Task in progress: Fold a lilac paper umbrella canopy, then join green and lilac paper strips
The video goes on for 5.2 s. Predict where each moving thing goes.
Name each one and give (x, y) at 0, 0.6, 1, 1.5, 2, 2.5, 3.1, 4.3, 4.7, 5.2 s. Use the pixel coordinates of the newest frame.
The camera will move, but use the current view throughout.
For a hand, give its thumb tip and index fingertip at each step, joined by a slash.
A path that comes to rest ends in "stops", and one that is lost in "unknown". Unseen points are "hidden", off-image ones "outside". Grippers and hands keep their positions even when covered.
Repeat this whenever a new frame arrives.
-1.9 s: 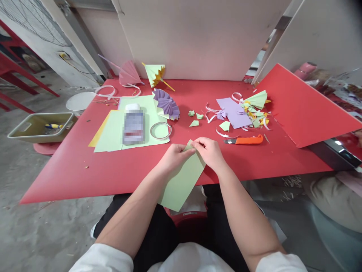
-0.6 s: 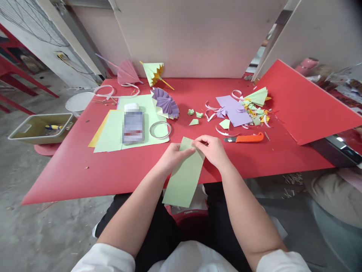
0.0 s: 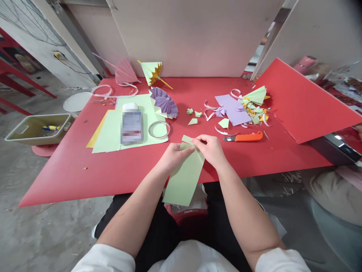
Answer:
light green paper rectangle: (184, 175) (186, 171) (196, 160) (195, 159) (183, 143) (188, 165) stops
lilac paper rectangle: (232, 109) (232, 109) (232, 109) (232, 109) (232, 109) (232, 108) (244, 83) (199, 160) (187, 139) (182, 136)
narrow green paper offcut: (189, 140) (191, 137) (213, 125) (230, 116) (219, 112) (214, 113) stops
left hand: (196, 148)/(193, 155) (195, 146)/(194, 148) (201, 158)/(198, 155) (199, 156)/(196, 154) (182, 135)/(176, 126) (172, 134)/(164, 119) (177, 135)/(174, 122) (192, 128)/(191, 121) (174, 123)/(174, 121) (183, 133)/(178, 131)
right hand: (194, 139)/(195, 147) (200, 137)/(201, 142) (216, 129)/(216, 134) (231, 122)/(227, 125) (224, 111)/(224, 118) (240, 114)/(247, 110) (272, 79)/(269, 75) (207, 127)/(205, 126) (194, 138)/(199, 142) (207, 130)/(202, 133)

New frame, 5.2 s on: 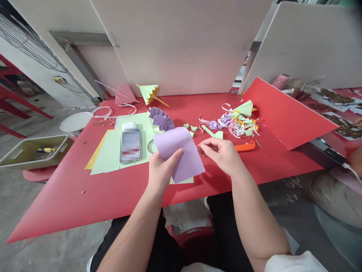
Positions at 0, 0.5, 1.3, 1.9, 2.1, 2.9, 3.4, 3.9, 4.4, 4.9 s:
lilac paper rectangle: (180, 153) (178, 146) (167, 140) (178, 144) (181, 149) (184, 151) (186, 155) (181, 157) (202, 171) (201, 177)
left hand: (181, 150)/(177, 148) (185, 153)/(180, 154) (179, 152)/(171, 153) (188, 156)/(184, 160) (188, 156)/(184, 163) (185, 156)/(180, 157) (185, 156)/(181, 158) (177, 157)/(172, 156) (205, 176)/(199, 164) (196, 168)/(188, 153)
right hand: (203, 146)/(199, 148) (202, 150)/(200, 152) (201, 147)/(196, 147) (205, 146)/(200, 149) (208, 144)/(204, 147) (206, 146)/(202, 148) (205, 147)/(202, 150) (232, 133)/(229, 136) (221, 139)/(222, 144) (207, 147)/(205, 147)

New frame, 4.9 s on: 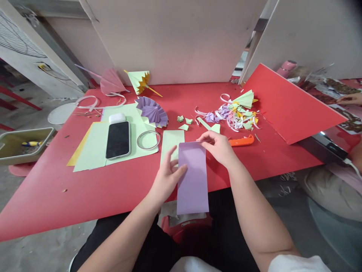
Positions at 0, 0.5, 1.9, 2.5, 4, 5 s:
lilac paper rectangle: (192, 176) (203, 177) (203, 182) (203, 182) (204, 185) (205, 185)
left hand: (188, 165)/(180, 149) (204, 189)/(207, 179) (203, 182)/(201, 160) (203, 182)/(200, 160) (206, 187)/(203, 166) (205, 186)/(203, 167)
right hand: (201, 142)/(199, 141) (204, 151)/(200, 151) (221, 147)/(212, 146) (225, 166)/(217, 163) (204, 156)/(196, 157) (203, 157)/(195, 156)

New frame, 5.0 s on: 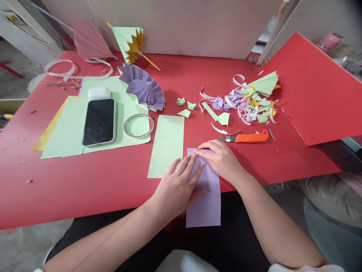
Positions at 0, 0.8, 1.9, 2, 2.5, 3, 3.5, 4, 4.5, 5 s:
left hand: (203, 188)/(204, 165) (211, 192)/(203, 160) (213, 181)/(205, 154) (213, 181)/(205, 154) (213, 180)/(206, 153) (211, 179)/(204, 154) (210, 180)/(202, 157) (220, 186)/(205, 157) (219, 186)/(205, 155) (223, 188)/(211, 154)
right hand: (204, 153)/(195, 151) (213, 152)/(202, 150) (227, 153)/(212, 149) (228, 152)/(212, 149) (217, 154)/(204, 149) (214, 155)/(204, 149) (215, 157)/(205, 150) (213, 157)/(205, 149) (225, 153)/(212, 149) (220, 154)/(212, 149)

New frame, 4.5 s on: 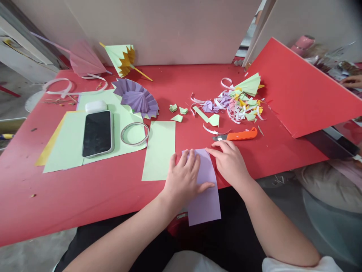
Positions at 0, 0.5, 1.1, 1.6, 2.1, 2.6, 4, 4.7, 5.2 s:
lilac paper rectangle: (202, 186) (202, 187) (201, 186) (202, 186) (192, 174) (174, 174) (169, 177) (172, 175) (185, 161)
left hand: (214, 183)/(199, 156) (218, 185)/(205, 154) (188, 158)/(185, 151) (196, 167)/(196, 154) (184, 136)/(183, 141) (163, 137)/(163, 142) (162, 140)/(165, 143) (161, 138)/(165, 143) (135, 127)/(141, 126)
right hand: (217, 152)/(206, 149) (213, 153)/(206, 149) (207, 153)/(206, 151) (198, 153)/(199, 149) (192, 135)/(192, 138) (182, 127)/(179, 126) (168, 140)/(165, 137) (163, 139)/(162, 134) (187, 123)/(187, 124)

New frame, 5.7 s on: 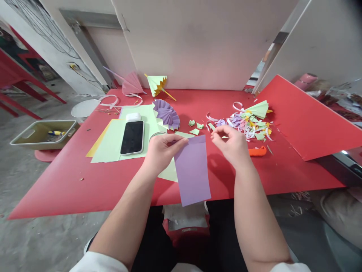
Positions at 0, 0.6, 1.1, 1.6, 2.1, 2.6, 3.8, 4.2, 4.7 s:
lilac paper rectangle: (192, 170) (192, 171) (188, 171) (190, 172) (198, 164) (191, 169) (172, 175) stops
left hand: (187, 140)/(186, 146) (183, 140)/(184, 145) (181, 140)/(182, 143) (189, 143)/(190, 142) (179, 135)/(178, 133) (189, 141)/(185, 120) (192, 164)/(197, 160) (193, 165)/(198, 157) (194, 164)/(198, 155)
right hand: (214, 136)/(213, 137) (200, 140)/(198, 142) (210, 140)/(210, 141) (195, 144)/(193, 144) (210, 137)/(208, 136) (194, 147)/(193, 132) (201, 147)/(203, 153) stops

